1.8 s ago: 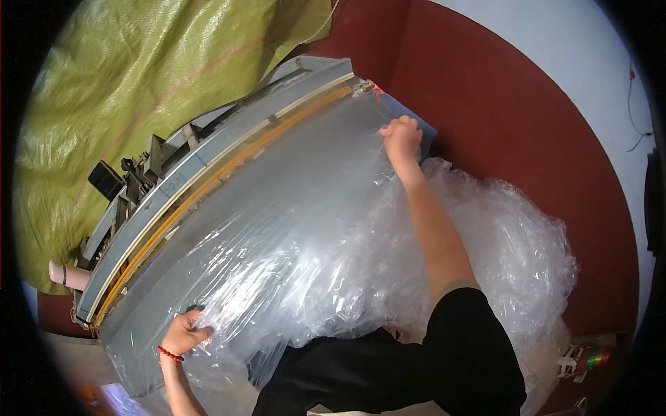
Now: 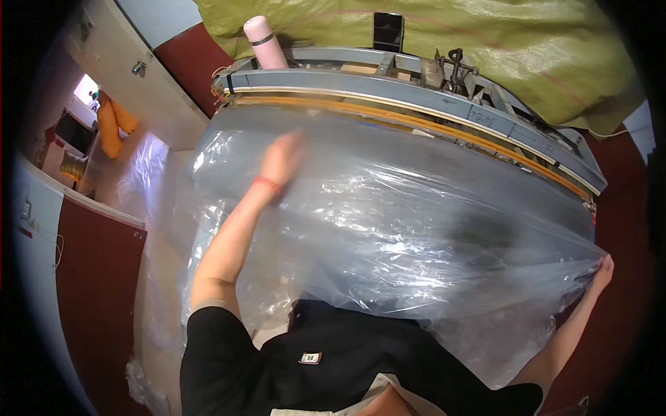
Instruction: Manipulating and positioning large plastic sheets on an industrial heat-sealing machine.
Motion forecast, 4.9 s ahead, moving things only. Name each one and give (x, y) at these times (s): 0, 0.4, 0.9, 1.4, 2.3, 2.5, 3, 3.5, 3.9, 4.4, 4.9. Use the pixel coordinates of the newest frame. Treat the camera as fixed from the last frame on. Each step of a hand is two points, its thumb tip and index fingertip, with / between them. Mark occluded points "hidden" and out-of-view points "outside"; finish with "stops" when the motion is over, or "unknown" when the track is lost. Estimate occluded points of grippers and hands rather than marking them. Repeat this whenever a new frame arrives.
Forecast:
large clear plastic sheet: (390, 234) (427, 220) (422, 205) (408, 209) (390, 236) (397, 240) (401, 243) (398, 245) (403, 245) (403, 240) (389, 237)
left hand: (304, 151)/(305, 138) (260, 102)/(265, 104) (262, 97)/(262, 101) (267, 99)/(267, 102) (267, 188)/(252, 165) (268, 174)/(265, 158) (283, 176)/(288, 175) (291, 215)/(294, 220) (315, 191)/(316, 180) (318, 198)/(326, 183) (284, 234)/(282, 192)
right hand: (607, 258)/(605, 256) (605, 221)/(602, 222) (580, 193)/(580, 197) (588, 192)/(589, 197) (571, 237)/(572, 244) (574, 245)/(576, 254) stops

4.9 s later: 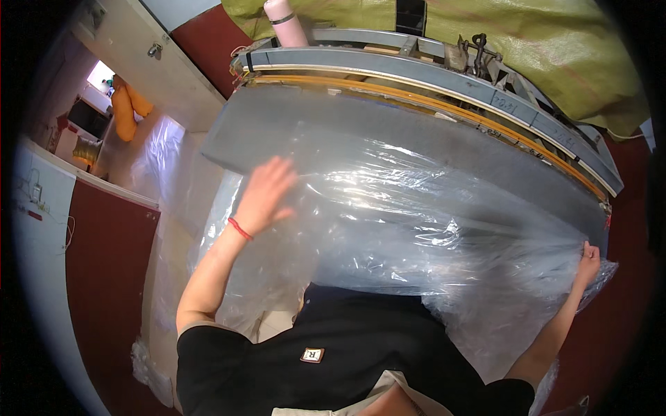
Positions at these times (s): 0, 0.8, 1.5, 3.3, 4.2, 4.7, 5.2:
large clear plastic sheet: (401, 224) (406, 217) (406, 223) (434, 235) (402, 223) (398, 216) (366, 244)
left hand: (295, 216)/(294, 173) (284, 133)/(277, 132) (296, 142)/(290, 135) (362, 274)/(366, 258) (327, 175)/(313, 121) (347, 122)/(335, 116) (324, 145)/(314, 141)
right hand: (588, 243)/(588, 253) (588, 243)/(588, 253) (593, 243)/(590, 250) (590, 282)/(588, 280) (464, 115)/(460, 114) (454, 143)/(462, 120) (310, 160)/(302, 142)

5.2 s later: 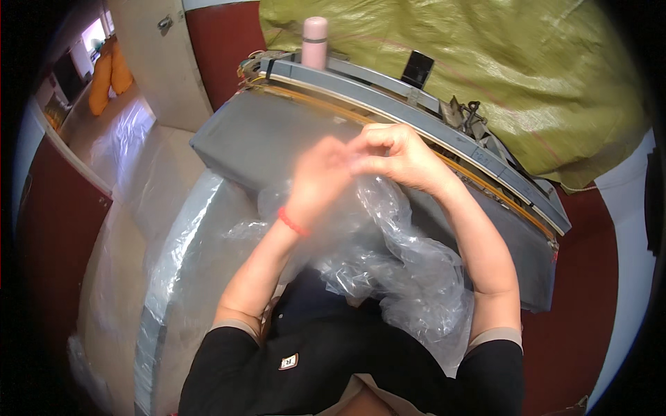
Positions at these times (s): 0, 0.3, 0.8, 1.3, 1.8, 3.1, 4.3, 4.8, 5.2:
large clear plastic sheet: (385, 250) (378, 241) (393, 246) (303, 260) (325, 212) (354, 220) (436, 278) (383, 266) (376, 228)
left hand: (355, 164)/(348, 158) (293, 203)/(292, 195) (322, 290)/(327, 289) (164, 186)/(172, 180) (227, 117)/(218, 107) (255, 118)/(244, 99) (359, 270)/(395, 267) (290, 253)/(291, 236) (149, 63)/(142, 57)
right hand: (356, 172)/(349, 155) (392, 123)/(387, 131) (501, 197)/(499, 194) (566, 326)/(566, 327) (551, 294)/(547, 291) (550, 284)/(552, 287) (546, 270)/(544, 275) stops

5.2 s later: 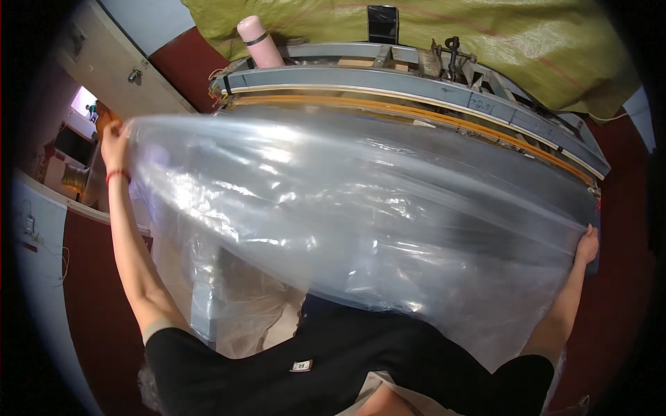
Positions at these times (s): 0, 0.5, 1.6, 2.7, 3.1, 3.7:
large clear plastic sheet: (359, 224) (380, 217) (435, 217) (430, 204) (397, 218) (376, 243)
left hand: (125, 127)/(119, 124) (239, 159)/(238, 151) (262, 95)/(267, 102) (261, 103)/(262, 104) (267, 141)/(267, 137) (278, 237)/(283, 235)
right hand: (591, 224)/(591, 231) (594, 230)/(594, 238) (610, 217)/(608, 218) (595, 182)/(593, 184) (585, 165)/(593, 155) (483, 163)/(483, 163)

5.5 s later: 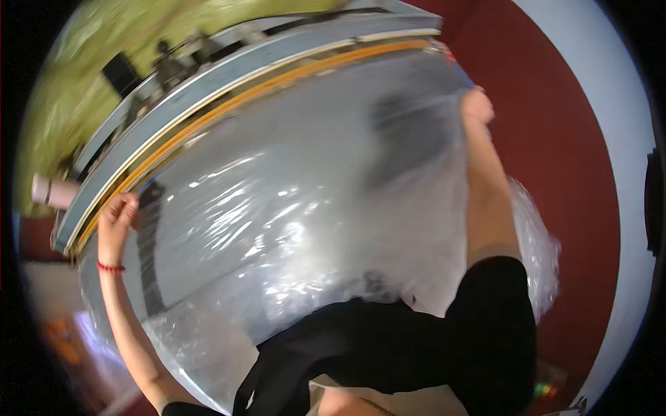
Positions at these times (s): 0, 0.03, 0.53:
large clear plastic sheet: (307, 229) (311, 226) (323, 220)
left hand: (131, 205)/(132, 203) (160, 194)/(163, 191) (423, 231)/(432, 205)

